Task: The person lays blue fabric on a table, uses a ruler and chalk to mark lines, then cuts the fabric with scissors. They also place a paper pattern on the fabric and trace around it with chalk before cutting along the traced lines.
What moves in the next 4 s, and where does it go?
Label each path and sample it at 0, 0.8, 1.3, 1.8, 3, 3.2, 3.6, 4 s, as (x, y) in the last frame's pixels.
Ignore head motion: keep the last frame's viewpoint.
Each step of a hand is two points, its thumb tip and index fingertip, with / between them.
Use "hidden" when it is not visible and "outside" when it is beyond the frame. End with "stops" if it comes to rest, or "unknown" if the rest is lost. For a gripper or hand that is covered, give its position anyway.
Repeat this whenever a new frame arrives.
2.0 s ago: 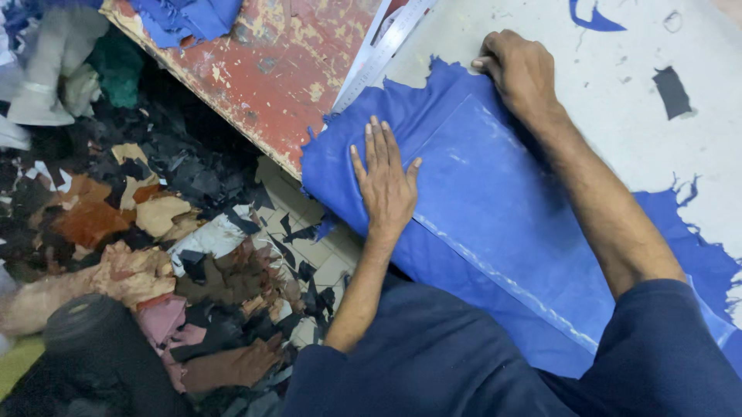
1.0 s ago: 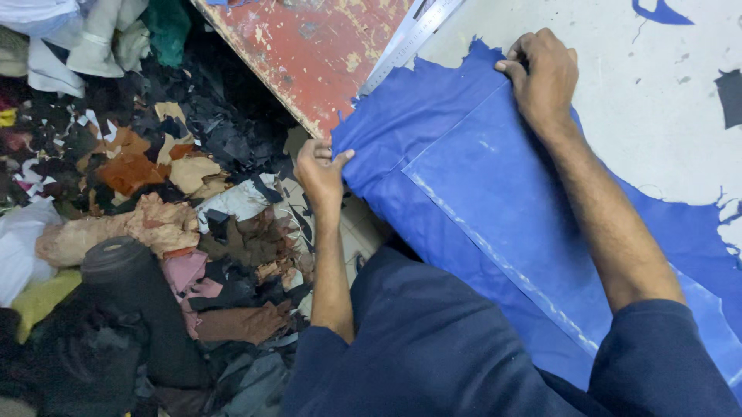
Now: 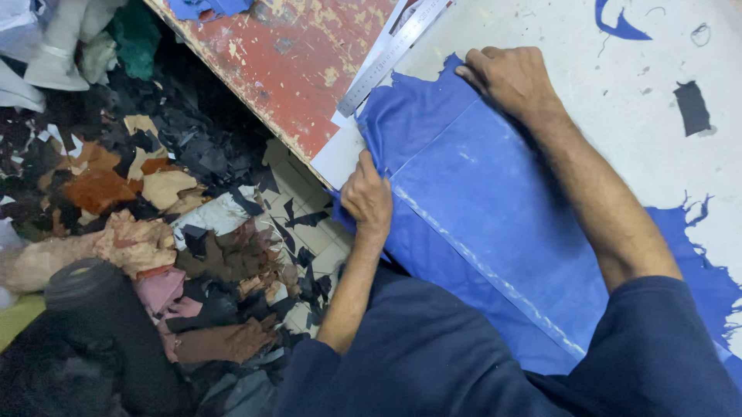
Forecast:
large blue leather hide: (475, 284) (458, 266) (480, 292) (481, 301) (485, 296) stops
blue pattern piece with chalked edges: (527, 220) (527, 220) (527, 220) (542, 240) (547, 228) (547, 229) (552, 239) (553, 252)
left hand: (379, 168)/(365, 155) (362, 184)/(349, 163) (371, 160)/(346, 145) (364, 150)/(340, 140) (409, 171)/(406, 153) (401, 170)/(397, 153) (393, 164)/(390, 147) (463, 154)/(457, 124)
right hand: (458, 72)/(477, 65) (477, 73)/(494, 75) (474, 86)/(480, 62) (436, 193)/(448, 147) (428, 180)/(438, 134) (427, 181)/(437, 135) (428, 185)/(435, 140) (514, 285)/(530, 265)

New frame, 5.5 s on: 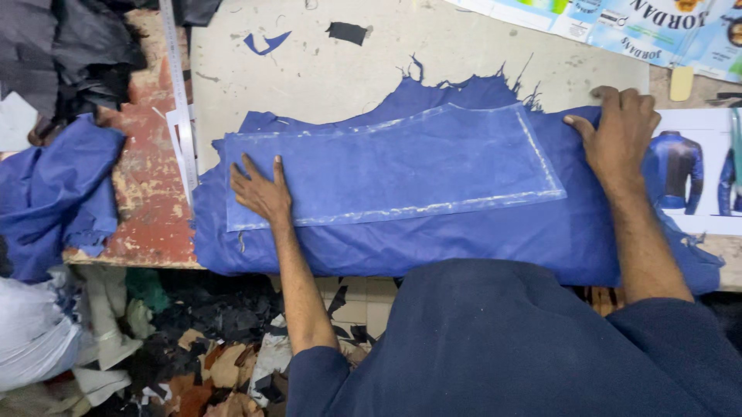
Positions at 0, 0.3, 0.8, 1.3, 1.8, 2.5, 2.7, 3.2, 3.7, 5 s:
blue pattern piece with chalked edges: (397, 170) (392, 171) (389, 177) (388, 171) (386, 170) (384, 173) (388, 170) (387, 167) (380, 163) (387, 161)
left hand: (277, 159)/(241, 157) (280, 158)/(240, 156) (280, 160)/(239, 158) (283, 157)/(241, 154) (283, 157)/(241, 154) (282, 158)/(240, 156) (283, 156)/(240, 154) (284, 150)/(243, 152) (275, 151)/(242, 150) (222, 131)/(208, 137)
right hand: (572, 123)/(596, 109) (564, 114)/(586, 117) (582, 105)/(596, 123) (593, 101)/(610, 116) (480, 166)/(485, 137) (467, 169)/(474, 127) (465, 166)/(473, 124) (463, 162)/(476, 123) (467, 161)/(481, 121) (431, 189)/(428, 151)

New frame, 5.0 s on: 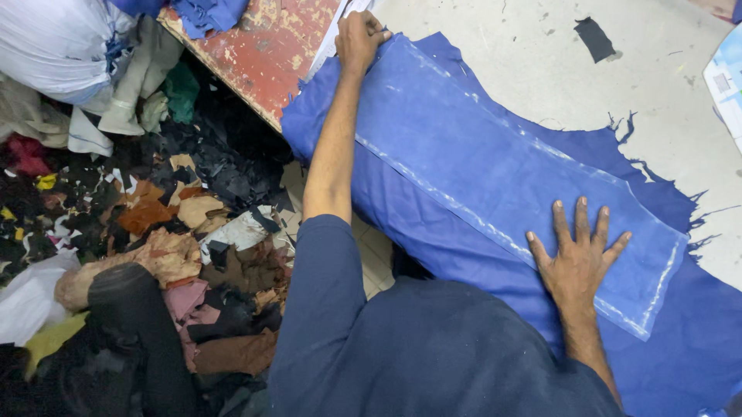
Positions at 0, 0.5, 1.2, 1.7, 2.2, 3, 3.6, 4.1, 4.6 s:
large blue leather hide: (493, 264) (517, 299) stops
left hand: (394, 28)/(379, 22) (432, 84)/(401, 48) (391, 79)/(381, 48) (335, 117)/(353, 110) (336, 109)/(355, 109) (337, 125)/(346, 113) (519, 229)/(533, 216) (620, 294)/(650, 247) (609, 309)/(654, 248)
right hand: (527, 237)/(555, 206) (528, 237)/(556, 205) (525, 238)/(557, 203) (464, 226)/(460, 207) (469, 220)/(465, 207) (507, 270)/(521, 255) (697, 372)/(720, 367) outside outside

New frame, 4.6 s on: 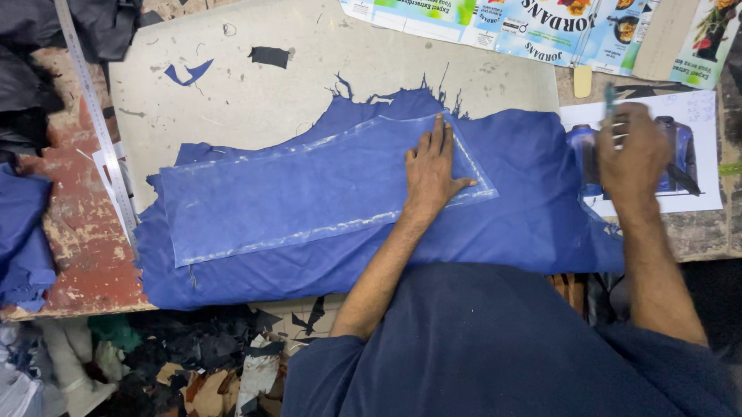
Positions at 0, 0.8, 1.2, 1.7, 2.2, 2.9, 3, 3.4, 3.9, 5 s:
teal cutting knife: (611, 107) (465, 127) (480, 160) (516, 214) (529, 176) (393, 117) (395, 116) (453, 112) (474, 97) (213, 156)
left hand: (472, 187)/(446, 126) (476, 188)/(447, 120) (474, 189)/(446, 120) (473, 190)/(444, 121) (445, 177)/(421, 126) (422, 176)/(388, 123) (421, 177)/(387, 122) (420, 177)/(385, 123) (356, 168)/(333, 137) (250, 193)/(193, 166)
right hand: (595, 131)/(603, 123) (466, 131)/(462, 114) (476, 160)/(472, 142) (514, 226)/(509, 206) (522, 187)/(521, 166) (403, 119)/(393, 111) (409, 123)/(396, 111) (468, 117)/(448, 107) (499, 109)/(485, 104) (199, 164)/(192, 156)

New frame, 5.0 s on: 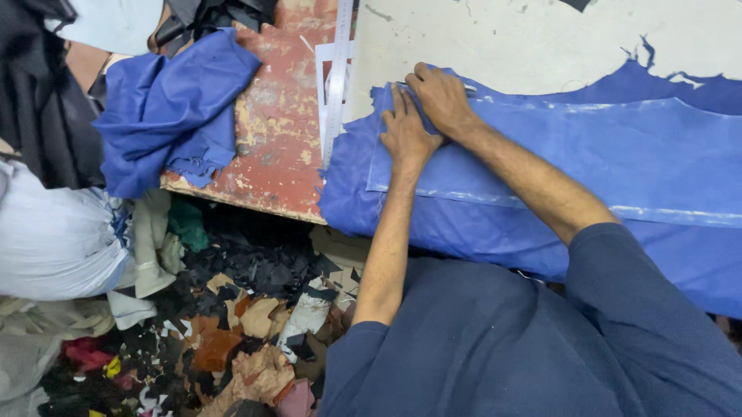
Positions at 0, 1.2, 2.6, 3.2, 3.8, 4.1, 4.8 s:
teal cutting knife: (446, 86) (537, 101) hidden (447, 199) (412, 192) (425, 195) (530, 210)
long ragged blue leather strip: hidden (641, 85) (655, 55) stops
left hand: (447, 138)/(403, 91) (470, 81)/(467, 69) (507, 16)/outside (380, 176)/(400, 146) (377, 180)/(405, 146) (372, 181)/(403, 146) (363, 188)/(395, 152)
right hand: (416, 90)/(413, 80) (520, 106)/(513, 100) outside (429, 204)/(417, 194) (395, 200)/(386, 189) (413, 203)/(402, 191) (509, 219)/(498, 206)

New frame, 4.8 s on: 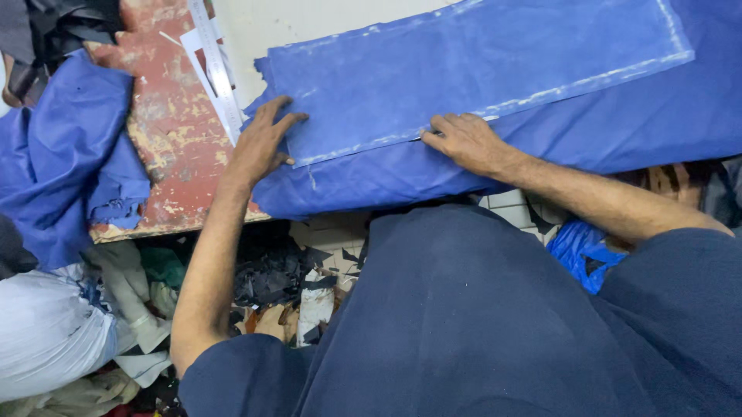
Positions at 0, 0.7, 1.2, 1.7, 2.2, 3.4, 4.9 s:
large blue leather hide: (551, 130) (551, 130) (551, 130) (551, 130) (551, 130) (551, 130) (574, 141)
blue pattern piece with chalked edges: (475, 72) (475, 72) (475, 72) (475, 72) (475, 72) (475, 72) (537, 45)
teal cutting knife: (458, 125) (587, 95) (702, 62) (733, 51) outside (311, 55) outside
left hand: (290, 165)/(305, 116) (282, 166)/(300, 117) (278, 165)/(296, 117) (281, 162)/(297, 113) (312, 131)/(309, 106) (357, 149)/(337, 137) (305, 160)/(285, 151)
right hand: (442, 142)/(427, 133) (565, 110)/(547, 101) (676, 80)/(652, 74) outside/(725, 43) (506, 5)/outside (333, 94)/(320, 106) outside

